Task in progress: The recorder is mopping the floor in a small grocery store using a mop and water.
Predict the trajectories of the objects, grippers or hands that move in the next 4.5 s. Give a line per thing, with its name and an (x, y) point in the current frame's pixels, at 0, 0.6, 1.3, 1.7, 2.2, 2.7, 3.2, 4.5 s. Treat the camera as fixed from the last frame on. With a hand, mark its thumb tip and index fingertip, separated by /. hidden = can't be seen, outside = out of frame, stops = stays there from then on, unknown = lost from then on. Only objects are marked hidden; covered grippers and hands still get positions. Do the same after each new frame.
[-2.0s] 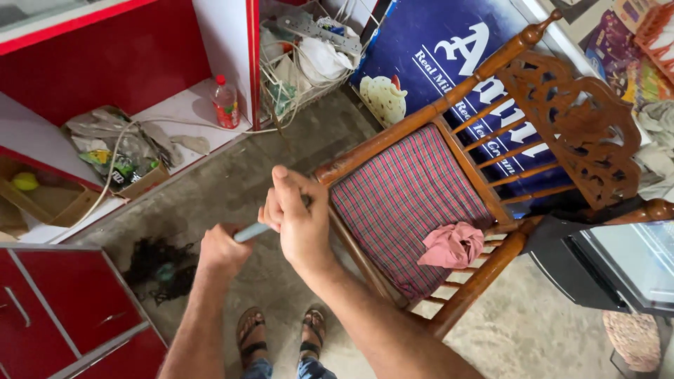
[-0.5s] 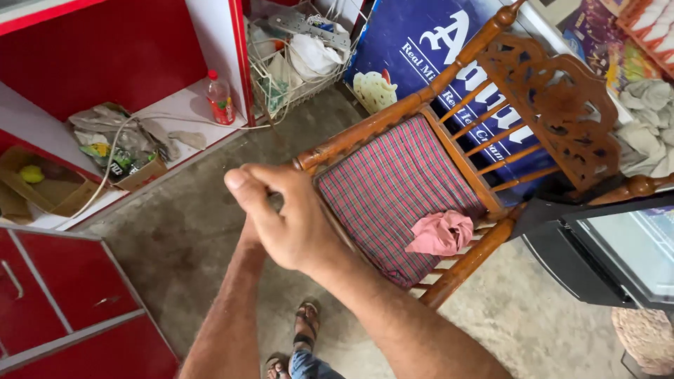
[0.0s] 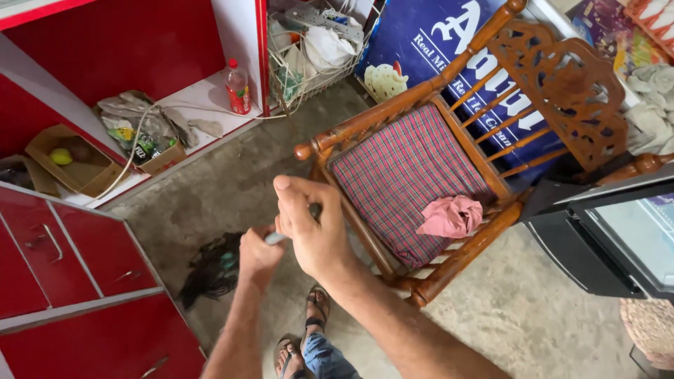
string mop with grey handle and black head: (221, 263) (214, 252) (245, 243) (206, 300) (282, 222) (192, 283) (224, 218) (157, 209)
left hand: (284, 235)/(281, 233) (275, 237)/(270, 236) (301, 240)/(293, 214) (281, 255)/(277, 256) (296, 243)/(291, 223) (264, 250)/(259, 246) (275, 229)/(272, 226) (235, 233)/(229, 226)
right hand: (281, 182)/(292, 222) (263, 187)/(268, 216) (245, 229)/(259, 248) (297, 210)/(302, 246) (243, 242)/(253, 262) (261, 222)/(269, 261) (263, 217)/(274, 248) (232, 189)/(243, 229)

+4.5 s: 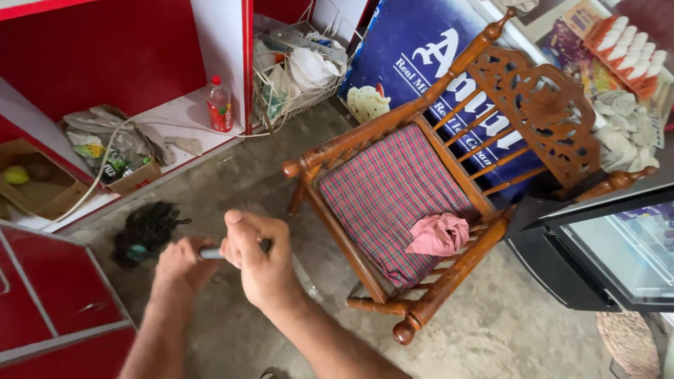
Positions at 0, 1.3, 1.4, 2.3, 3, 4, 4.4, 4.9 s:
string mop with grey handle and black head: (147, 236) (189, 341) (187, 350) (219, 355) (233, 365) outside outside (186, 377)
left hand: (226, 256)/(220, 249) (254, 279)/(245, 284) (253, 284)/(244, 286) (239, 280)/(239, 264) (242, 286)/(239, 271) (261, 303)/(254, 289) (268, 304)/(257, 289) (269, 309)/(256, 291)
right hand: (236, 217)/(246, 257) (185, 294)/(219, 317) (174, 320)/(224, 336) (130, 322)/(166, 315) (127, 348)/(162, 339) (161, 372)/(199, 364) (170, 372)/(207, 369) (162, 359)/(200, 355)

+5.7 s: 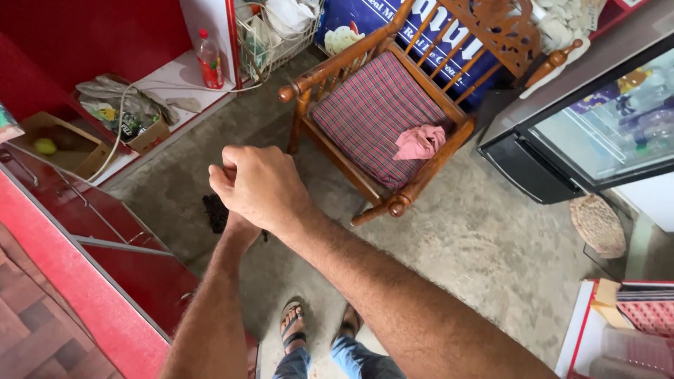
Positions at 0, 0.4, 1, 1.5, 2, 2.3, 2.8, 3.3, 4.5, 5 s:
string mop with grey handle and black head: (217, 214) (217, 209) (230, 233) (299, 178) (284, 229) (287, 238) (321, 190) (301, 218) (306, 226) (307, 221)
left hand: (285, 189)/(274, 177) (279, 198)/(264, 197) (280, 212)/(278, 215) (328, 174)/(336, 181) (328, 204)/(315, 207) (336, 207)/(325, 207) (357, 208)/(350, 202) (342, 207)/(334, 209) (350, 216)/(342, 211) (338, 213)/(327, 214)
right hand: (208, 167)/(232, 175) (246, 153)/(257, 185) (254, 157)/(270, 185) (321, 156)/(322, 176) (350, 131)/(361, 167) (376, 135)/(386, 171) (375, 167)/(384, 193) (364, 157)/(378, 185) (363, 187)/(378, 209) (367, 189)/(382, 211)

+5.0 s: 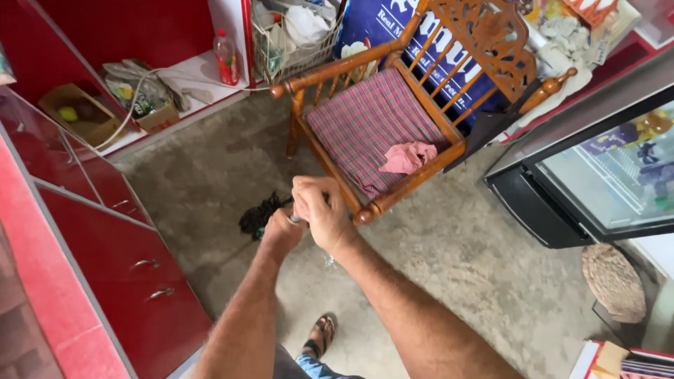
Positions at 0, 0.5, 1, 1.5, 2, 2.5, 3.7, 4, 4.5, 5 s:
string mop with grey handle and black head: (259, 220) (254, 225) (234, 226) (228, 227) (184, 274) (255, 213) (258, 240) (179, 288) (105, 215) (86, 231)
left hand: (304, 219)/(294, 220) (305, 223)/(294, 218) (290, 222)/(281, 222) (286, 224)/(277, 223) (273, 245)/(265, 244) (316, 218)/(312, 214) (325, 226)/(313, 224) (268, 239)/(258, 241) (194, 217)/(186, 216) (189, 226)/(180, 234)
right hand: (299, 186)/(314, 210) (302, 184)/(316, 206) (256, 188)/(269, 209) (242, 190)/(253, 210) (280, 189)/(290, 212) (284, 187)/(295, 208) (309, 176)/(318, 194) (276, 180)/(289, 200) (163, 211)/(176, 235) (122, 195)/(139, 219)

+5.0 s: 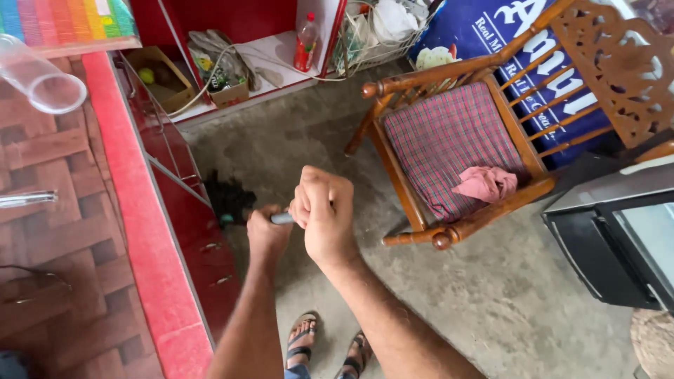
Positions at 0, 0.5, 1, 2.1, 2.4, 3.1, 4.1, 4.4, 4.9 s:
string mop with grey handle and black head: (229, 204) (220, 183) (203, 137) (223, 195) (243, 256) (260, 295) (240, 305) (225, 301) (230, 286)
left hand: (296, 213)/(284, 219) (273, 219)/(268, 221) (248, 169)/(246, 167) (286, 216)/(273, 218) (304, 252)/(296, 252) (315, 285)/(302, 283) (302, 288)/(297, 282) (259, 273)/(281, 275) (269, 265)/(283, 265)
right hand: (305, 185)/(316, 213) (283, 225)/(285, 247) (272, 139)/(279, 173) (293, 198)/(307, 232) (325, 247)/(342, 282) (334, 328)/(351, 363) (275, 362)/outside outside (243, 373)/(259, 370)

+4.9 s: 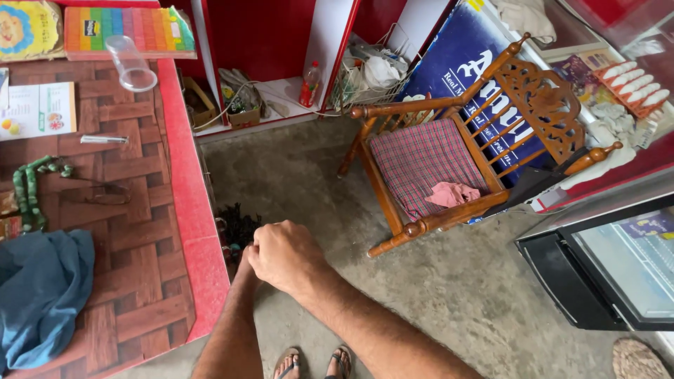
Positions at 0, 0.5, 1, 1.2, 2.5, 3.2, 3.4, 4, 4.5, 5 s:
string mop with grey handle and black head: (236, 232) (239, 232) (233, 229) (232, 229) (233, 232) (278, 285) (306, 281) (383, 257) (293, 285) (382, 258)
left hand: (263, 239)/(275, 240) (284, 249)/(287, 244) (283, 243)/(283, 232) (282, 240)/(283, 230) (286, 243)/(282, 243) (329, 273)/(316, 270) (350, 275)/(343, 275) (420, 274)/(409, 269) (349, 284)/(346, 286) (409, 279)/(402, 275)
right hand: (254, 246)/(263, 251) (254, 248)/(261, 250) (247, 235)/(251, 237) (247, 233)/(251, 235) (285, 218)/(279, 251) (351, 228)/(354, 261) (383, 243)/(384, 276) (452, 247)/(453, 272) (413, 245)/(414, 275) (445, 253)/(444, 282)

